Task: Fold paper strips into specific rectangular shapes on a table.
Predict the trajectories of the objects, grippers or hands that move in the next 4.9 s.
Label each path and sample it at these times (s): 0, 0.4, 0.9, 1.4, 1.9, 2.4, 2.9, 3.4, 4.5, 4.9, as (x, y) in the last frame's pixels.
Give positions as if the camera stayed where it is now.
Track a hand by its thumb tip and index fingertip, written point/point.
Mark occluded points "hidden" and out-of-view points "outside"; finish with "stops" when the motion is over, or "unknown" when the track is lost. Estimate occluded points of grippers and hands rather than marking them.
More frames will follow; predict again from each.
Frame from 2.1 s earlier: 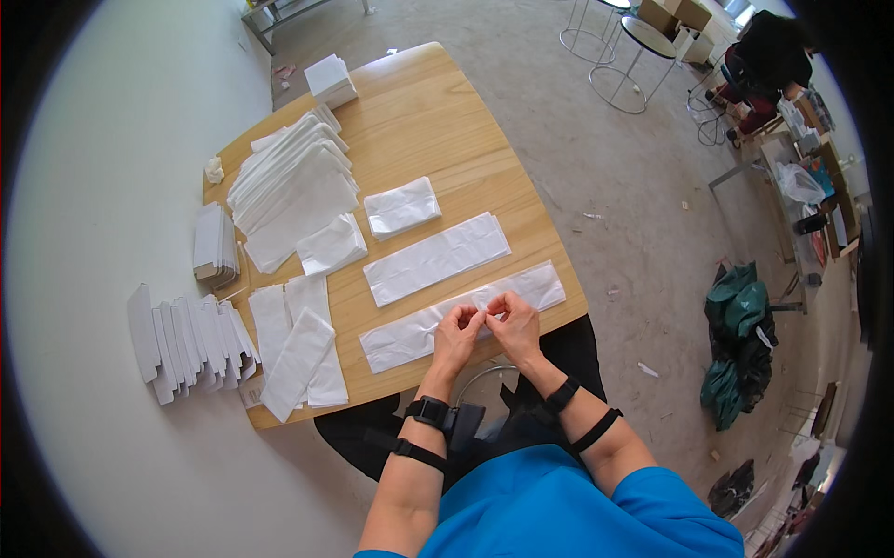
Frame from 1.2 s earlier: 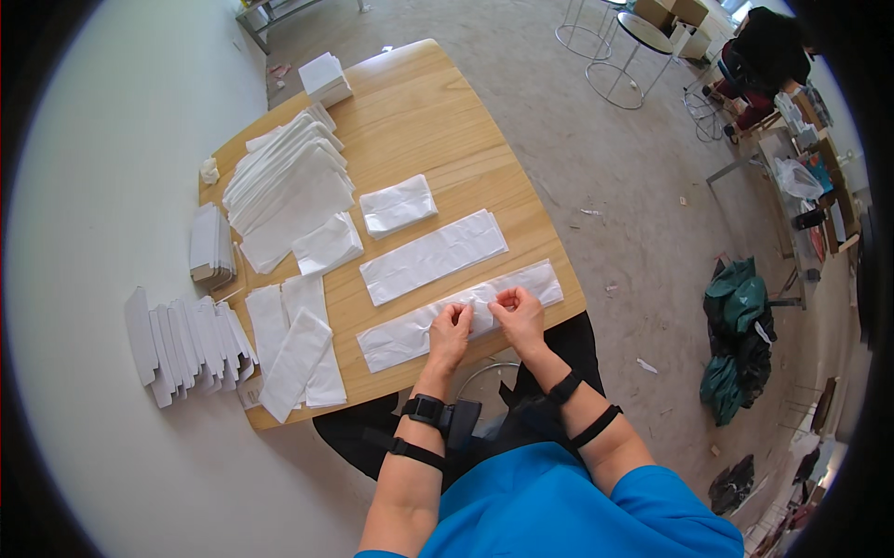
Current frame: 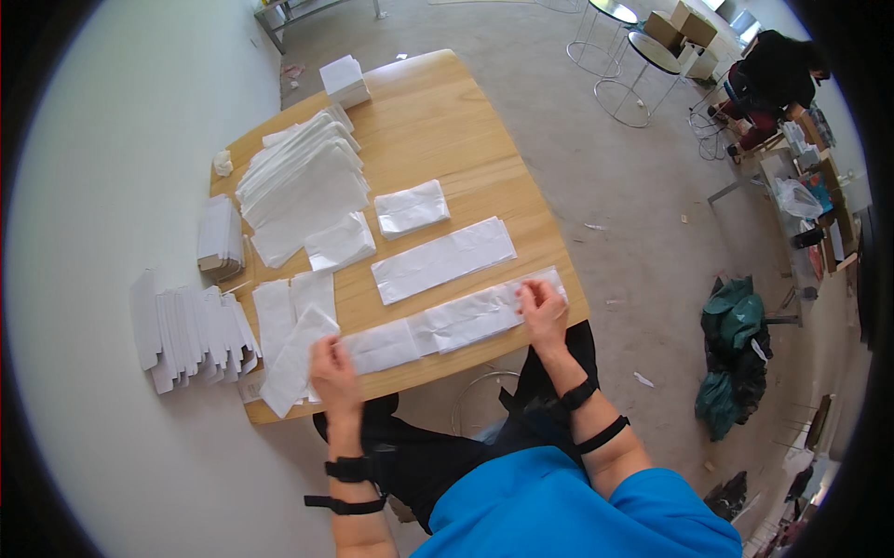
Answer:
white paper strip: (412, 338) (409, 338) (404, 340) (383, 344) (376, 347) (373, 347) (373, 347) (373, 347) (379, 343) (387, 339)
white paper strip: (528, 296) (522, 300) (508, 298) (463, 317) (464, 318) (465, 319) (464, 318) (464, 317) (457, 332) (457, 332)
left hand: (342, 346)/(341, 343) (492, 319)/(490, 305) (492, 321)/(483, 293) (444, 325)/(420, 311) (437, 325)/(418, 309) (437, 327)/(420, 310) (438, 327)/(417, 308) (436, 328)/(417, 308) (351, 361)/(339, 360) (351, 359)/(346, 368)
right hand: (521, 293)/(518, 288) (550, 291)/(566, 288) (528, 298)/(537, 275) (497, 315)/(503, 311) (500, 303)/(509, 306) (500, 306)/(510, 308) (504, 303)/(512, 308) (500, 304)/(510, 310) (513, 289)/(513, 297) (484, 358)/(487, 353)

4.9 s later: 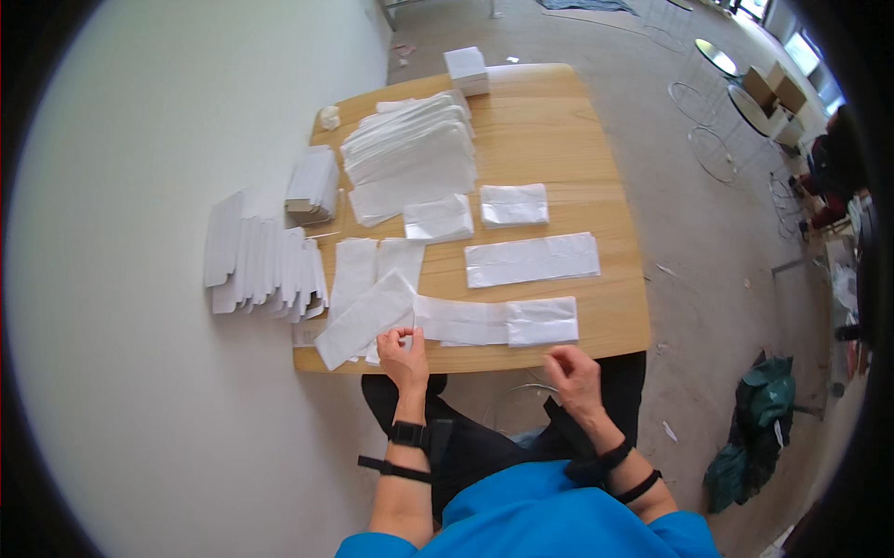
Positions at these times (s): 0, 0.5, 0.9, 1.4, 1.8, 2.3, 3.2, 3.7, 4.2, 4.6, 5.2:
white paper strip: (458, 321) (542, 309) (553, 318) (554, 319) (553, 318) (549, 317) (564, 318) (560, 317) (562, 316) (563, 316) (574, 314)
left hand: (419, 332)/(411, 338) (517, 347)/(511, 313) (510, 356)/(503, 313) (509, 363)/(511, 325) (486, 350)/(505, 318) (488, 351)/(511, 324) (492, 351)/(510, 330) (498, 342)/(494, 333) (505, 346)/(500, 336) stops
right hand: (548, 360)/(551, 357) (591, 303)/(585, 304) (609, 304)/(603, 308) (614, 301)/(611, 308) (614, 300)/(616, 301) (613, 299)/(617, 302) (526, 321)/(520, 312) (529, 320)/(520, 313) (527, 321)/(520, 314) (527, 321)/(520, 312) (528, 312)/(524, 323)

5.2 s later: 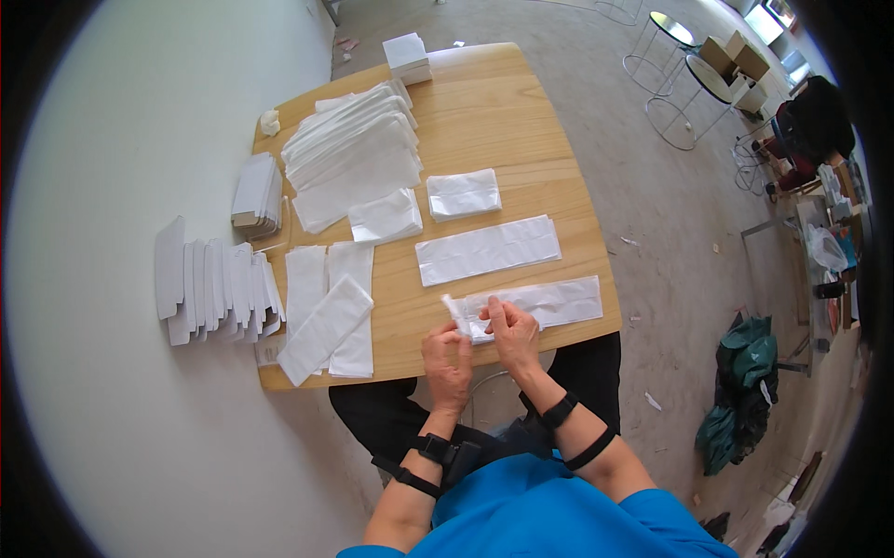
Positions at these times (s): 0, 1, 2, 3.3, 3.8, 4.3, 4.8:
white paper strip: (538, 304) (532, 306) (539, 306) (538, 305) (566, 297) stops
left hand: (466, 340)/(460, 339) (478, 332)/(477, 315) (486, 347)/(475, 286) (478, 310)/(481, 306) (446, 311)/(454, 305) (421, 270)/(421, 270) (431, 264)/(439, 257)
right hand: (489, 306)/(486, 317) (521, 304)/(530, 301) (533, 334)/(517, 282) (525, 304)/(527, 303) (478, 260)/(488, 260) (470, 253)/(475, 254) (502, 249)/(475, 246)

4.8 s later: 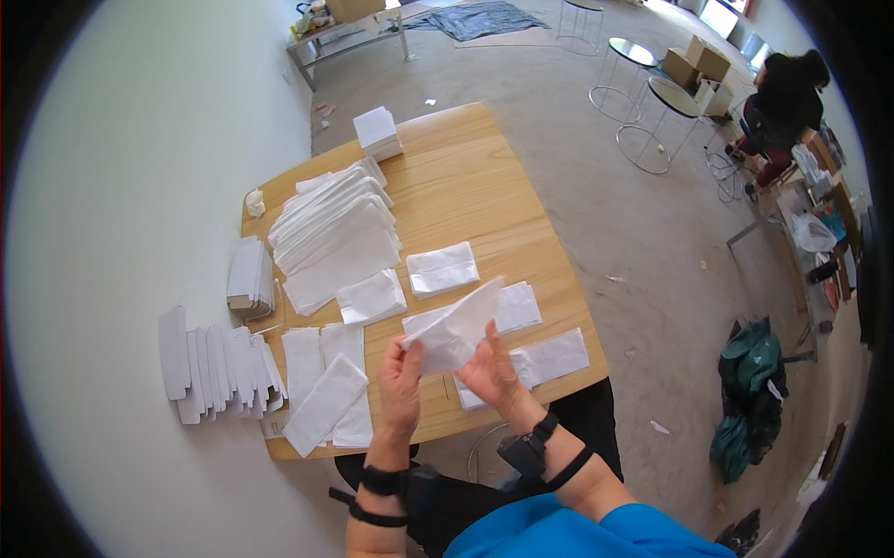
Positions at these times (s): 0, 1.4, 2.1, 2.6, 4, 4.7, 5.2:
white paper strip: (455, 329) (460, 383) (455, 383) (453, 381) (452, 381) (452, 381) (424, 392)
left hand: (418, 343)/(425, 335) (400, 393)/(396, 397) (502, 371)/(505, 370) (499, 366)/(503, 376) (499, 367)/(497, 374) (500, 367)/(499, 374) (347, 412)/(349, 413)
right hand: (484, 320)/(459, 319) (523, 372)/(532, 370) (520, 374)/(530, 368) (514, 365)/(520, 363) (518, 366)/(531, 359) (534, 367)/(526, 352) (522, 364)/(517, 351)

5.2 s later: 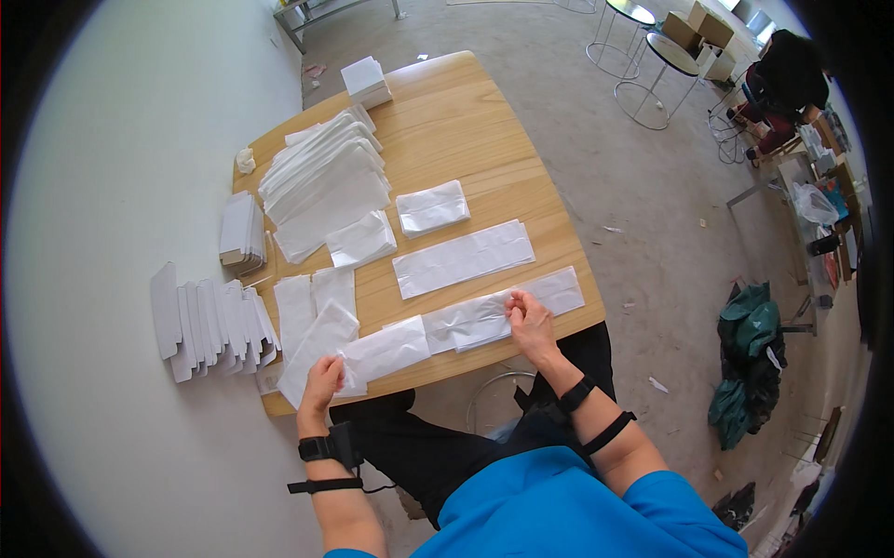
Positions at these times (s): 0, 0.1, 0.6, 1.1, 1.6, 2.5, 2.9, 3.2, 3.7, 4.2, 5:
white paper strip: (553, 293) (553, 293) (546, 302) (546, 300) (488, 312) (487, 319) (488, 319) (490, 319) (484, 319) hidden hidden
white paper strip: (419, 339) (425, 337) (426, 339) (425, 337) (399, 345) (393, 350) (395, 350) (395, 351) (405, 346) (446, 326) (504, 312)
left hand: (342, 362)/(345, 363) (334, 355)/(328, 357) (511, 319)/(508, 305) (520, 325)/(509, 291) (475, 318)/(452, 307) (460, 320)/(437, 296) (456, 317)/(441, 301) (466, 313)/(472, 313) (375, 371)/(364, 377) (451, 368)/(447, 360) (469, 365)/(450, 324)
right hand: (517, 308)/(512, 296) (522, 307)/(519, 296) (579, 294)/(589, 289) (575, 295)/(581, 290) (487, 334)/(493, 323) (523, 303)/(529, 306) (523, 302)/(531, 306) (510, 290)/(507, 294) (496, 347)/(493, 346) (450, 335)/(455, 334) (555, 290)/(554, 289)

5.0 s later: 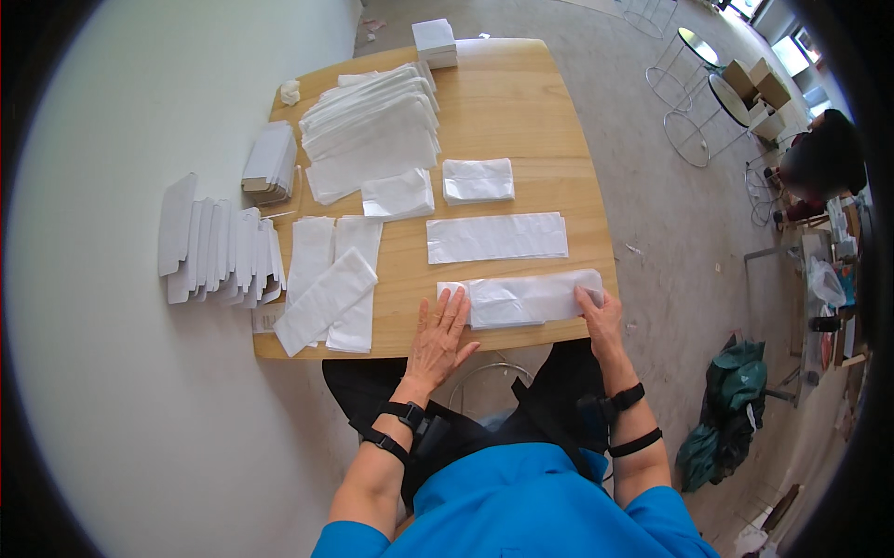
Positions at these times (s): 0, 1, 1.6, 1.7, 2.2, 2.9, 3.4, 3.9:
white paper strip: (521, 300) (519, 300) (517, 300) (527, 297) (527, 299) (540, 299) (534, 298) (532, 297)
left hand: (476, 346)/(467, 300) (476, 348)/(484, 309) (473, 348)/(478, 312) (474, 348)/(479, 311) (462, 317)/(455, 309) (473, 309)/(468, 310) (476, 309)/(476, 298) (470, 302)/(460, 289)
right hand: (578, 290)/(576, 288) (578, 291)/(582, 288) (551, 301)/(551, 286) (504, 306)/(500, 292) (491, 305)/(489, 292) (492, 294)/(491, 302) (528, 293)/(531, 302) (530, 293)/(533, 301)

